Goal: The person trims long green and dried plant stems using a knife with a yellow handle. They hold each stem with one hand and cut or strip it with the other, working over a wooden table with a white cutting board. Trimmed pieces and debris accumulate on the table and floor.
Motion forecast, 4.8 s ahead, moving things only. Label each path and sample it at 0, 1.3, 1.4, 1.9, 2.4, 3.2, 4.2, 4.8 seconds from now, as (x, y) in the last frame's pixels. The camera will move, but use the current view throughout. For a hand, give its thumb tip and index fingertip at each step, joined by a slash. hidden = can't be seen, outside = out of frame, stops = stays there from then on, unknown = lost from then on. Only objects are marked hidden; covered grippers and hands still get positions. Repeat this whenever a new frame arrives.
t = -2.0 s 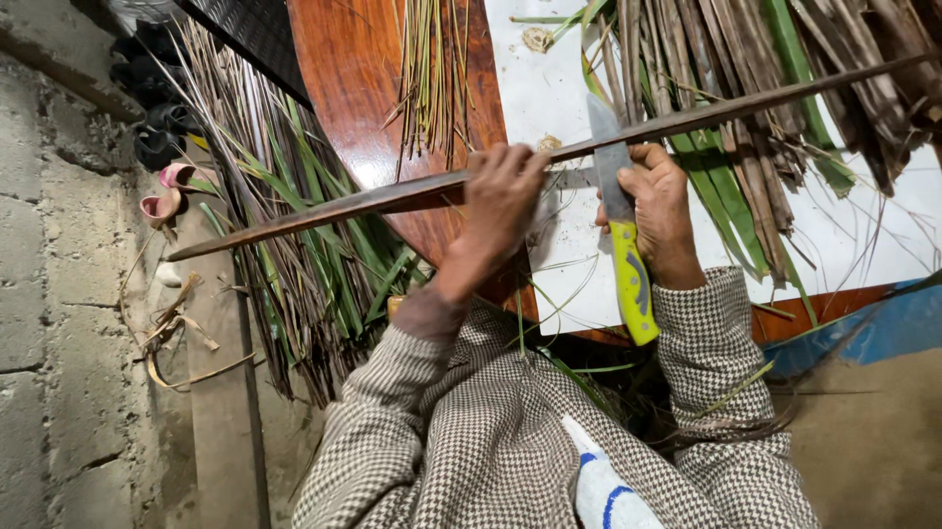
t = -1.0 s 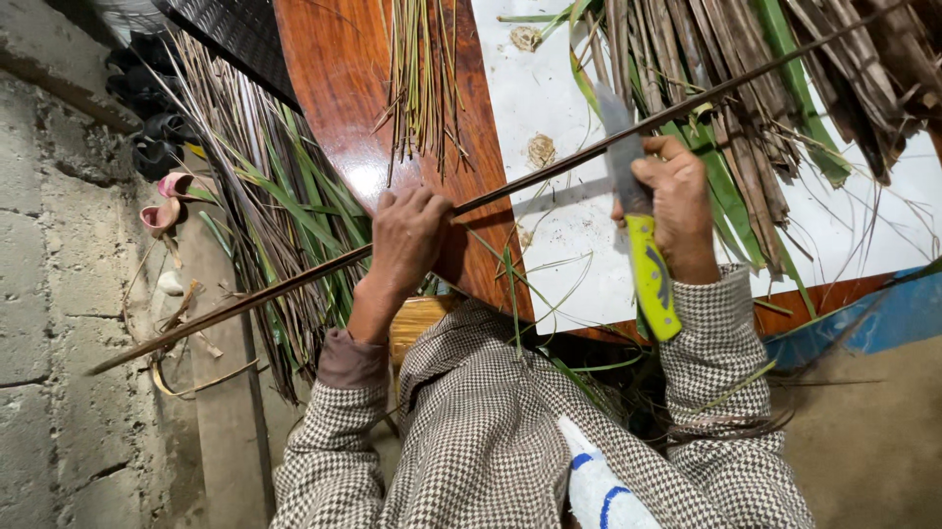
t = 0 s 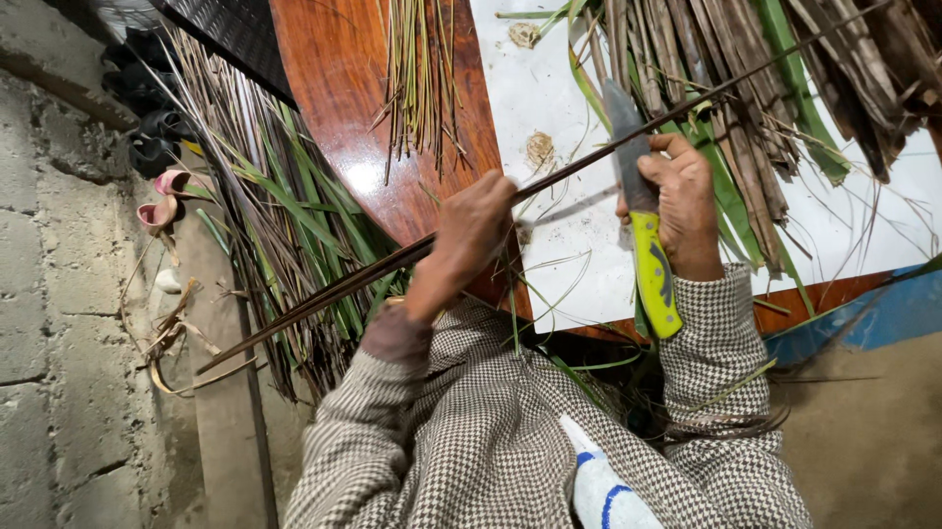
knife with yellow handle: (642, 210) (638, 214) (636, 215) (649, 204) (621, 218) (653, 199) (677, 193) (619, 214)
long dried palm leaf stem: (545, 182) (498, 208) (475, 216) (336, 205) (575, 124) (617, 149) (607, 170) (591, 158)
left hand: (521, 201)/(511, 201) (481, 226)/(478, 222) (453, 233)/(452, 233) (317, 229)/(325, 236) (546, 147)/(552, 155) (545, 216)/(542, 202) (537, 245)/(533, 230) (565, 199)/(561, 190)
right hand: (643, 157)/(644, 142) (632, 161)/(635, 148) (630, 163)/(632, 150) (654, 153)/(656, 139) (614, 175)/(601, 136) (656, 149)/(650, 112) (691, 135)/(672, 149) (614, 171)/(611, 125)

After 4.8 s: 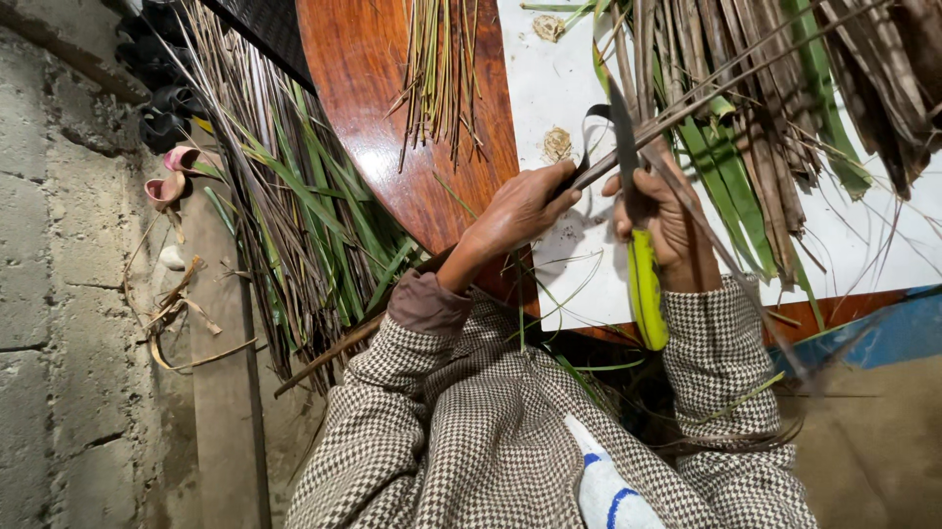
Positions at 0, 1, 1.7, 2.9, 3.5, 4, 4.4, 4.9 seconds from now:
knife with yellow handle: (636, 217) (696, 198) (636, 232) (651, 222) (650, 222) (624, 247) (635, 238) (632, 244)
long dried palm leaf stem: (611, 159) (635, 159) (622, 153) (629, 110) (662, 123) (624, 84) (656, 87) (665, 96)
left hand: (582, 198)/(578, 189) (532, 243)/(529, 205) (582, 190)/(576, 156) (501, 181)/(499, 178) (540, 176)/(538, 173) (526, 145)/(520, 144) (523, 130)/(519, 134) (538, 137)/(523, 138)
right hand: (635, 173)/(634, 125) (713, 142)/(704, 97) (629, 178)/(623, 186) (651, 168)/(640, 153) (645, 173)/(638, 161) (610, 197)/(597, 184) (631, 186)/(622, 170) (621, 193)/(612, 182)

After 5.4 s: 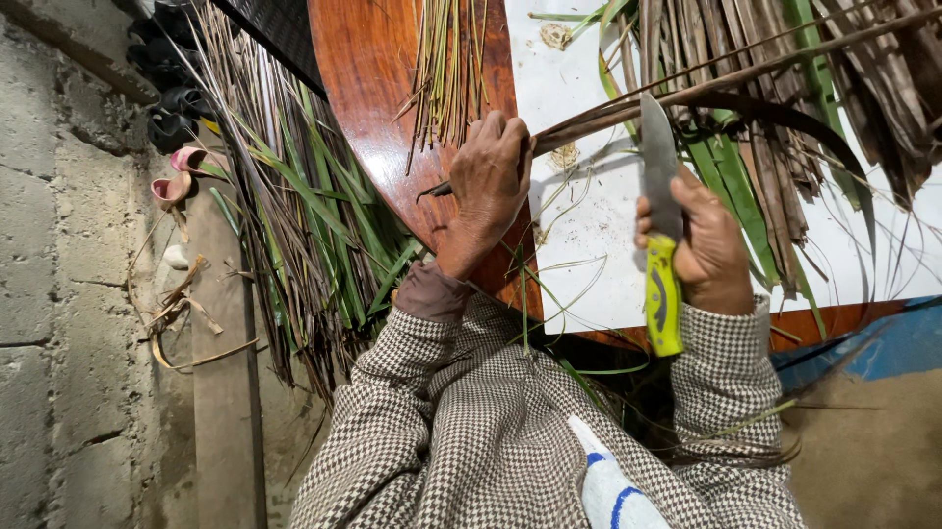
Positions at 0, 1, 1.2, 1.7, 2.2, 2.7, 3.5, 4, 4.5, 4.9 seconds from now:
knife with yellow handle: (661, 231) (662, 203) (671, 191) (641, 191) (661, 178) (641, 205) (657, 199) (640, 221) (633, 220) (622, 216)
long dried palm leaf stem: (677, 97) (696, 107) (701, 105) (698, 104) (695, 99) (706, 103) (697, 120) (702, 130) (693, 114) (691, 93)
left hand: (534, 140)/(521, 145) (569, 158)/(554, 165) (576, 156)/(562, 168) (557, 166)/(549, 172) (520, 194)/(514, 198) (555, 201)/(558, 204) (579, 178)/(589, 188) (634, 181)/(648, 152) (625, 139)/(637, 149) (618, 132)/(634, 142)
right hand: (677, 181)/(659, 160) (639, 196)/(657, 145) (639, 177)/(671, 145) (604, 184)/(628, 145) (621, 159)/(653, 126) (600, 190)/(630, 161) (609, 176)/(640, 163) (591, 203)/(614, 182) (570, 220)/(615, 183) (541, 250)/(613, 177)

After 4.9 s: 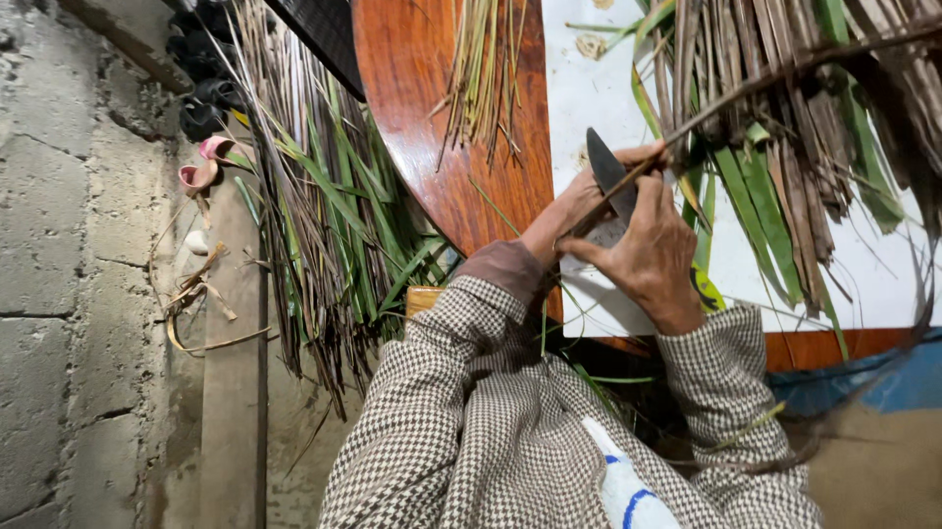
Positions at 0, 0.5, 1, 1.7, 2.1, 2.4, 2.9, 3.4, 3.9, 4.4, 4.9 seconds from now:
knife with yellow handle: (645, 223) (634, 249) (703, 262) (731, 227) (776, 175) (687, 189) (630, 218) (640, 222) (637, 225) (631, 237) (639, 243)
long dried palm leaf stem: (721, 106) (711, 100) (701, 100) (683, 95) (675, 84) (668, 109) (650, 72) (691, 92) (680, 124) (669, 127) (675, 151)
dark brown dried leaf strip: hidden hidden hidden hidden (689, 111) (696, 127) (694, 118) (682, 126) (688, 122) (714, 138) (784, 296)
left hand: (645, 141)/(660, 152) (667, 135)/(673, 148) (659, 142)/(660, 149) (616, 165)/(619, 153) (613, 167)/(616, 168) (614, 178)/(610, 180) (594, 150)/(603, 151) (604, 161)/(608, 152) (586, 183)/(579, 192) (610, 204)/(608, 204) (621, 325)/(629, 293)
right hand: (561, 252)/(637, 185) (570, 234)/(613, 219) (650, 252)/(664, 233) (722, 166)/(692, 187) (867, 82)/(813, 92) (709, 93)/(673, 121) (648, 165)/(631, 146) (639, 168)/(634, 134) (631, 174)/(626, 142) (619, 188)/(608, 156) (622, 194)/(615, 166)

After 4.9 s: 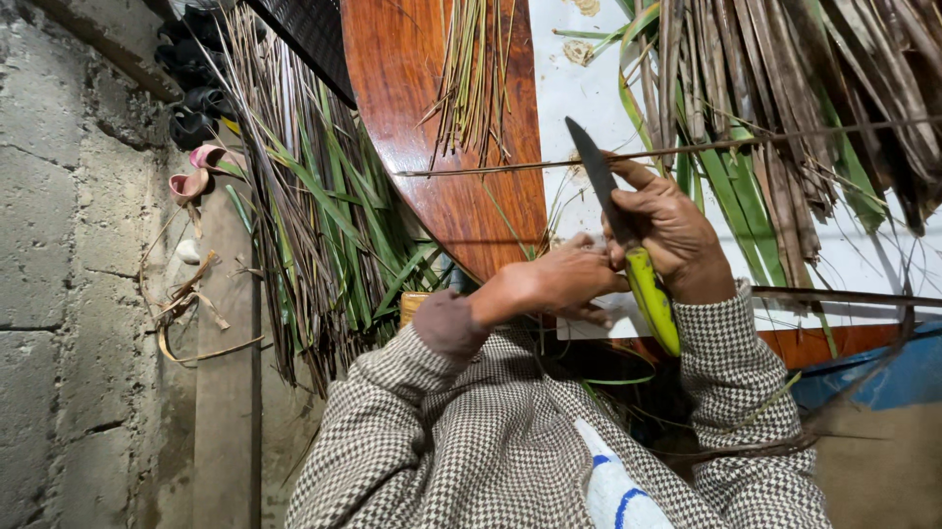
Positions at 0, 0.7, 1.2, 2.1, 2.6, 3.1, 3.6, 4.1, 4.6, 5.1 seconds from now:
knife with yellow handle: (630, 242) (619, 239) (612, 238) (602, 245) (606, 244) (610, 232) (642, 211) (663, 200) (665, 195) (601, 235)
long dried palm leaf stem: (662, 151) (699, 111) (671, 85) (690, 100) (714, 99) (716, 99) (703, 106) (710, 110) (699, 113) (710, 104)
dark brown dried leaf strip: (773, 292) (742, 278) stops
left hand: (614, 324)/(621, 292) (565, 180)/(562, 175) (572, 175)/(575, 191) (578, 178)/(570, 170) (587, 170)/(579, 175) (598, 176)/(592, 162) (554, 198)/(552, 199) (540, 209)/(535, 211) (522, 209)/(518, 213) (581, 178)/(585, 175)
right hand: (612, 195)/(604, 168) (601, 191)/(595, 162) (597, 192)/(586, 162) (588, 206)/(578, 170) (591, 206)/(583, 174) (596, 193)/(593, 171) (636, 165)/(636, 151) (662, 156)/(662, 142) (665, 152)/(666, 135) (585, 195)/(578, 163)

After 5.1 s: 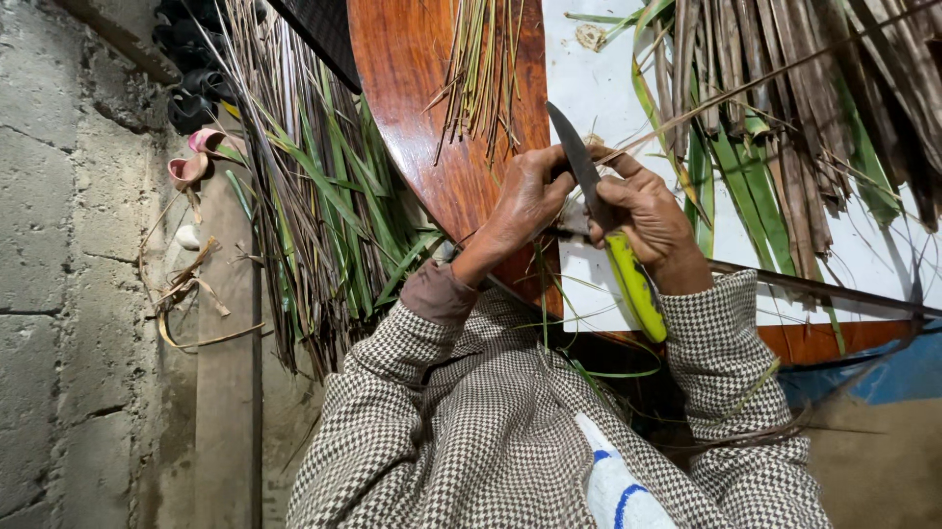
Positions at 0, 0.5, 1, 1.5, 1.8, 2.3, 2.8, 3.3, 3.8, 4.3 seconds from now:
knife with yellow handle: (611, 228) (610, 236) (633, 216) (617, 241) (617, 243) (616, 248) (617, 241) stops
long dried palm leaf stem: (729, 94) (730, 97) (720, 95) (714, 82) (705, 84) (704, 84) (735, 107) (731, 96) stops
left hand: (592, 169)/(596, 166) (579, 172)/(586, 159) (580, 188)/(583, 186) (578, 158)/(583, 165) (589, 165)/(590, 160) (568, 169)/(569, 167) (585, 181)/(583, 176) (594, 179)/(588, 178) (594, 180)/(593, 168) (589, 173)/(582, 178)
right hand: (596, 186)/(589, 153) (594, 196)/(586, 166) (621, 170)/(619, 154) (606, 204)/(599, 159) (604, 207)/(595, 161) (602, 211)/(591, 166) (603, 204)/(598, 170) (604, 192)/(603, 171) (604, 197)/(599, 172) (608, 201)/(597, 166)

